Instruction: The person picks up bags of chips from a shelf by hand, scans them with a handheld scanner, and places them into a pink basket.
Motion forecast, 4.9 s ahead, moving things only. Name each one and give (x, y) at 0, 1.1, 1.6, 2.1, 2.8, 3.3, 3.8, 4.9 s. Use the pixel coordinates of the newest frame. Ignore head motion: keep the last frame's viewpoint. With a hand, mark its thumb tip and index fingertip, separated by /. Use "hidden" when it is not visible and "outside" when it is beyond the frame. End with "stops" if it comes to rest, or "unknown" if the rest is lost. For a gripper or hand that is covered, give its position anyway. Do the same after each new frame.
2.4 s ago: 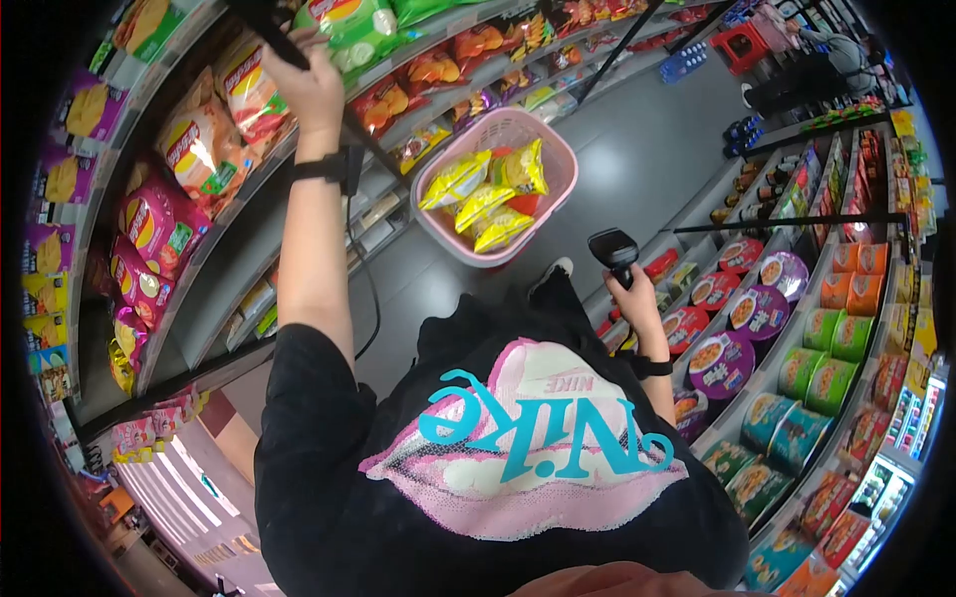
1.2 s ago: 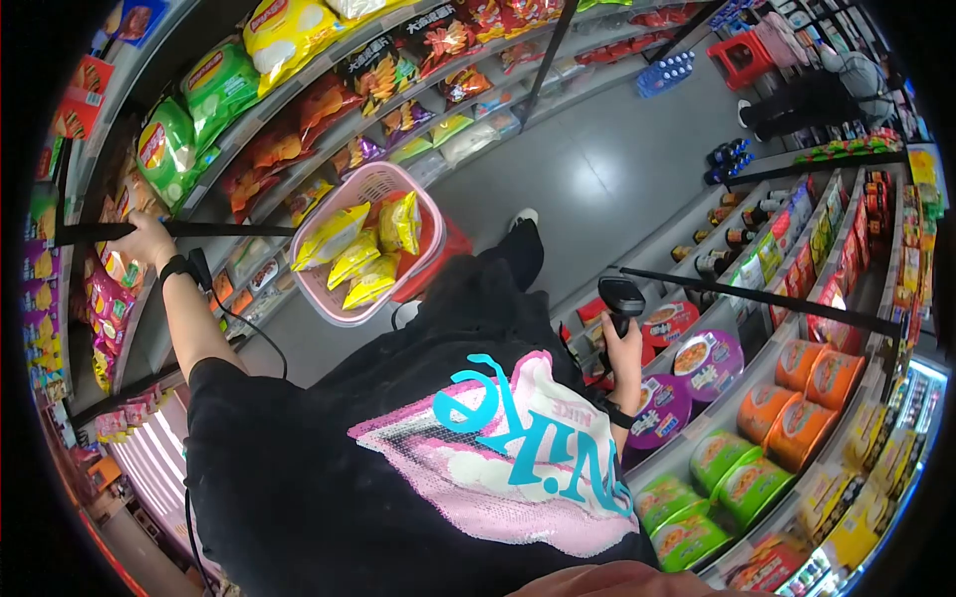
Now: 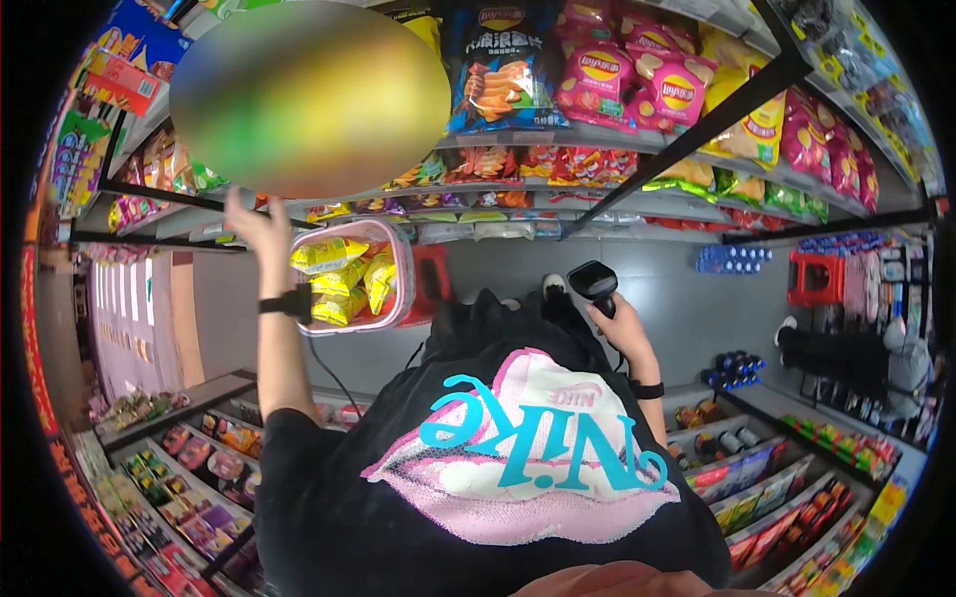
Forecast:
black handheld barcode scanner: (593, 282) (636, 237) (609, 241) (558, 250) (475, 256) (446, 262) (447, 264) (487, 265)
blue and black Lay's chip bag: (502, 72) (486, 59) (489, 254) (421, 270) (365, 276) (369, 284) (367, 284) (361, 266)
left hand: (277, 192)/(234, 185) (529, 108)/(507, 43) (509, 322)/(481, 257) (439, 301)/(400, 280) (373, 288)/(348, 282) (378, 298)/(349, 284) (374, 299)/(348, 285) (384, 312)/(334, 284)
right hand: (588, 306)/(599, 298) (644, 260)/(645, 253) (628, 265)/(615, 245) (578, 275)/(571, 253) (491, 281)/(494, 250) (463, 289)/(461, 256) (459, 292)/(461, 264) (512, 287)/(509, 259)

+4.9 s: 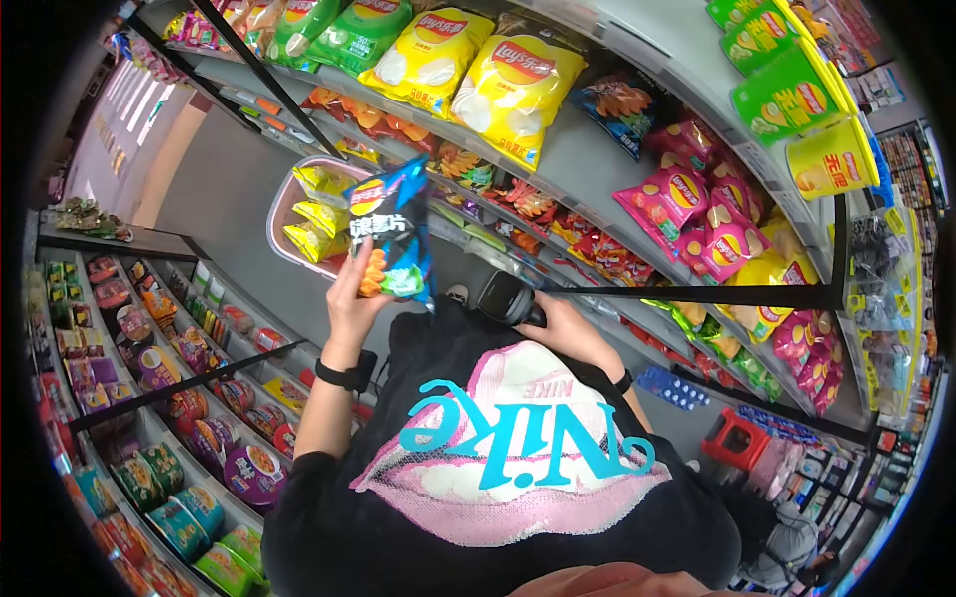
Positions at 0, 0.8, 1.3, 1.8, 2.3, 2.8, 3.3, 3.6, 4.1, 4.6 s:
black handheld barcode scanner: (506, 298) (595, 350) (590, 356) (580, 360) (574, 343) (559, 328) (547, 323) (515, 334) (479, 326) (398, 345)
blue and black Lay's chip bag: (388, 231) (619, 136) (622, 147) (596, 144) stops
left hand: (395, 289)/(369, 239) (610, 199)/(641, 149) (612, 228)/(637, 183) (445, 310)/(435, 296) (406, 411)/(396, 408) (409, 391)/(400, 385) (409, 384)/(400, 379) (401, 384)/(392, 378) (387, 400)/(378, 397) (356, 391)/(351, 387)
right hand: (520, 329)/(527, 303) (601, 379)/(601, 357) (598, 387)/(596, 359) (590, 388)/(587, 361) (583, 372)/(582, 349) (569, 359)/(571, 338) (558, 354)/(560, 330) (532, 361)/(530, 335) (496, 355)/(495, 327) (416, 371)/(414, 346)

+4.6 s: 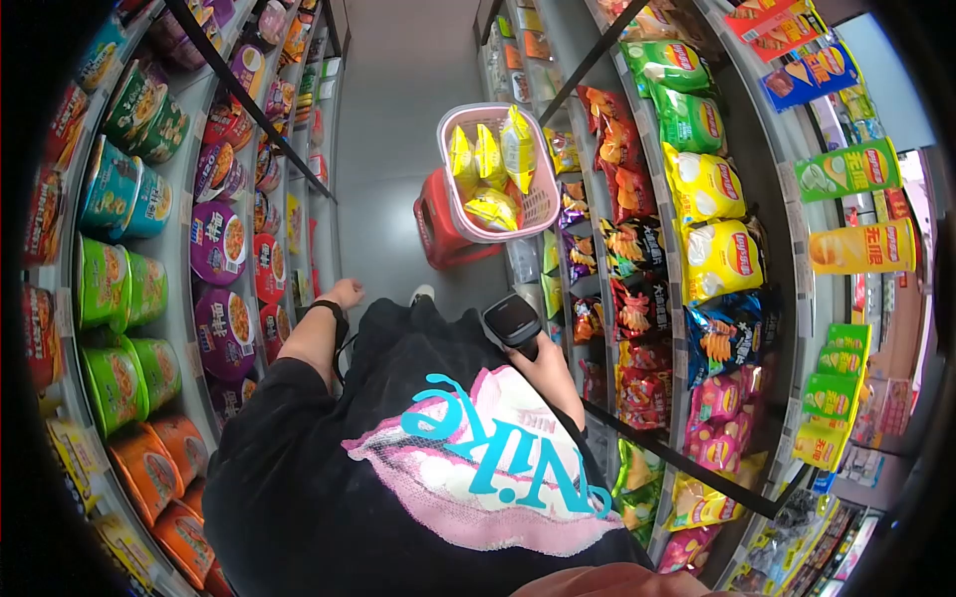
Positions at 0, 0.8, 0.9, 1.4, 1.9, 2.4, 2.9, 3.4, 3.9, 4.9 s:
black handheld barcode scanner: (512, 321) (458, 285) (458, 285) (481, 296) (523, 341) (619, 401) (609, 426) (609, 381) (600, 346) (591, 332)
left hand: (365, 294)/(360, 285) (337, 306)/(333, 304) (333, 309)/(331, 310) (349, 291)/(345, 288) (444, 241)/(444, 232) (466, 286)/(466, 276) (584, 278)/(592, 265) (694, 202)/(710, 162) (698, 203)/(718, 161) (669, 179)/(682, 148)
right hand: (509, 352)/(520, 334) (461, 316)/(470, 294) (462, 314)/(471, 291) (484, 327)/(495, 309) (518, 369)/(531, 355) (599, 419)/(613, 411) (590, 441)/(598, 437) (592, 393)/(600, 391) (584, 352)/(591, 359) (573, 343)/(583, 346)

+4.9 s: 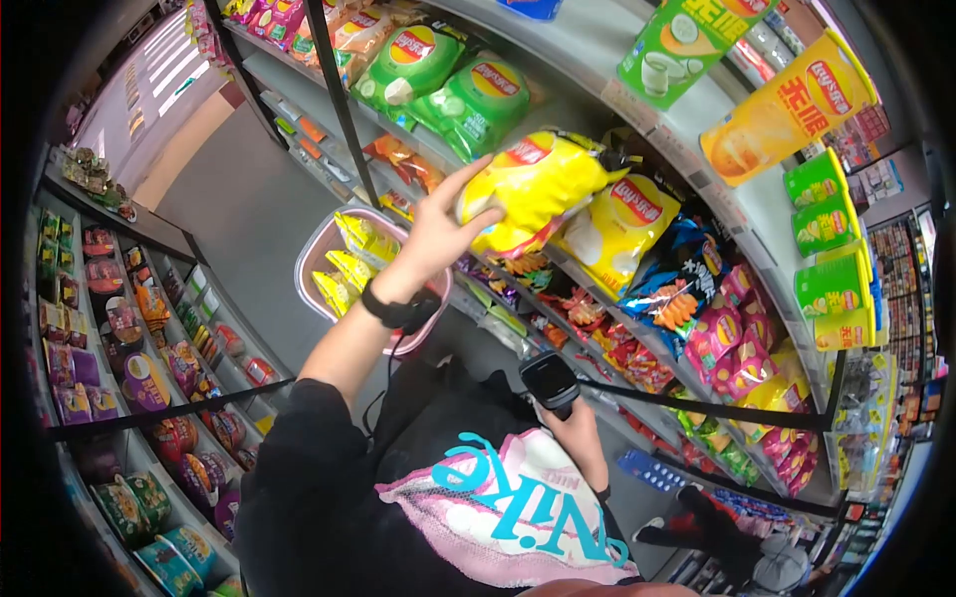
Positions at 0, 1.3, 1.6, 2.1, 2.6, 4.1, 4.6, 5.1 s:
black handheld barcode scanner: (550, 381) (535, 405) (536, 408) (533, 409) (534, 408) (537, 393) (531, 388) (530, 386)
yellow Lay's chip bag: (535, 185) (421, 294) (420, 295) (414, 304) (394, 338) stops
green Lay's chip bag: (475, 101) (475, 101) (475, 101) (475, 101) (475, 101) (429, 271) (418, 277) (325, 251)
left hand: (499, 216)/(487, 161) (417, 303)/(399, 282) (415, 303)/(397, 286) (413, 321)/(395, 305) (443, 245)/(434, 213) (386, 292)/(409, 284) (384, 294)/(397, 288) (331, 270)/(305, 261)
right hand: (541, 408)/(553, 395) (528, 433)/(542, 412) (528, 437)/(543, 415) (528, 437)/(542, 418) (528, 435)/(542, 419) (522, 418)/(526, 394) (525, 420)/(531, 393) (521, 417)/(535, 394)

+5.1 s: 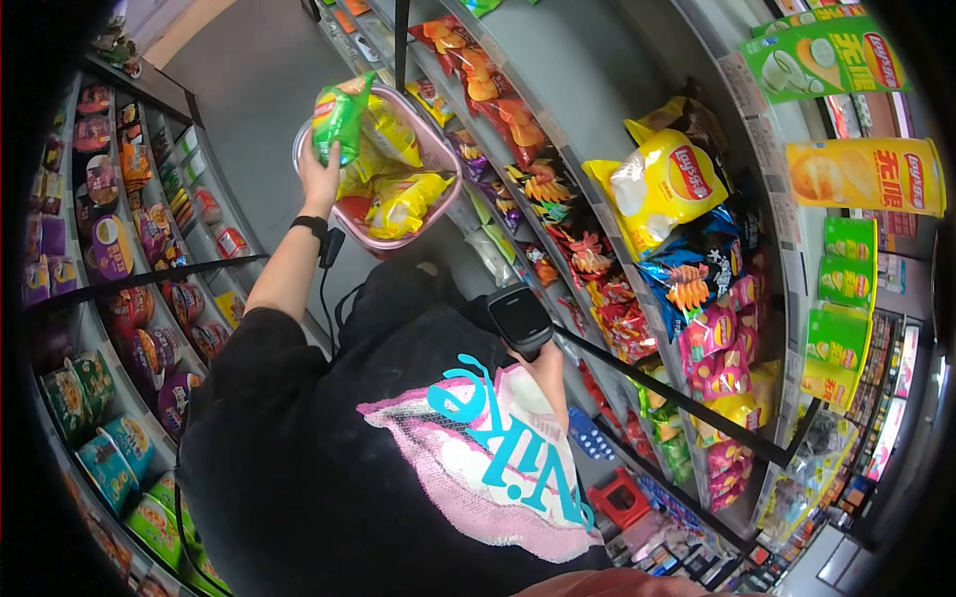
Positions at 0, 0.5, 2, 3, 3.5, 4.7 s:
green Lay's chip bag: (339, 122) (334, 142) stops
green Lay's chip bag: (481, 6) (481, 6) (480, 170) (406, 161) (398, 167) (398, 167)
green Lay's chip bag: hidden hidden outside outside outside (566, 12)
left hand: (339, 144)/(313, 129) (365, 111)/(347, 86) (434, 210)/(438, 151) (410, 186)/(409, 147) (545, 16)/outside (547, 64)/outside

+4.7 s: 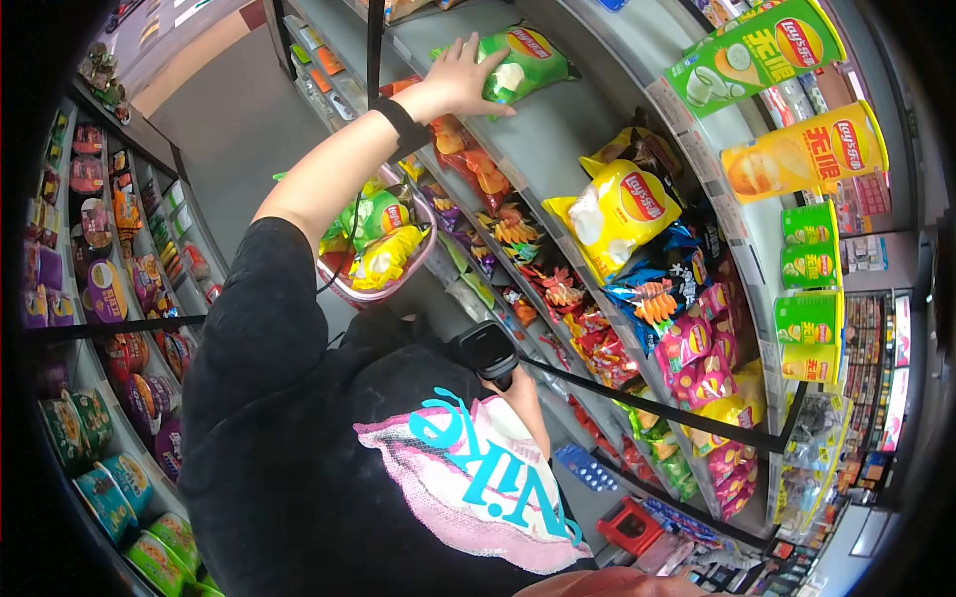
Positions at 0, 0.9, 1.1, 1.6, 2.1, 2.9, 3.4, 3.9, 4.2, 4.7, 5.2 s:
black handheld barcode scanner: (487, 351) (498, 352) (491, 350) (492, 351) (491, 354) (489, 355) (503, 366) (497, 362) (496, 357) (486, 351) (495, 360)
green Lay's chip bag: (515, 64) (459, 194) (419, 218) (388, 221) (369, 211) stops
yellow Lay's chip bag: (621, 212) (621, 212) (621, 212) (621, 212) (621, 212) (621, 212) (629, 215) (604, 189) (474, 247) (388, 226) (401, 226)
left hand: (504, 114)/(507, 50) (403, 219)/(416, 181) (363, 239)/(381, 215) (361, 247)/(358, 218) (356, 262)/(369, 223) (545, 246)/(566, 201) (610, 258)/(642, 192) (582, 231)/(605, 159) (449, 299)/(459, 223) (381, 263)/(383, 215) (394, 253)/(406, 210)
right hand: (480, 382)/(500, 360) (487, 381)/(505, 363) (482, 380)/(499, 358) (485, 381)/(502, 356) (485, 383)/(503, 358) (487, 385)/(501, 360) (499, 393)/(512, 374) (494, 390)/(507, 369) (488, 385)/(501, 369) (478, 383)/(496, 355) (486, 389)/(505, 369)

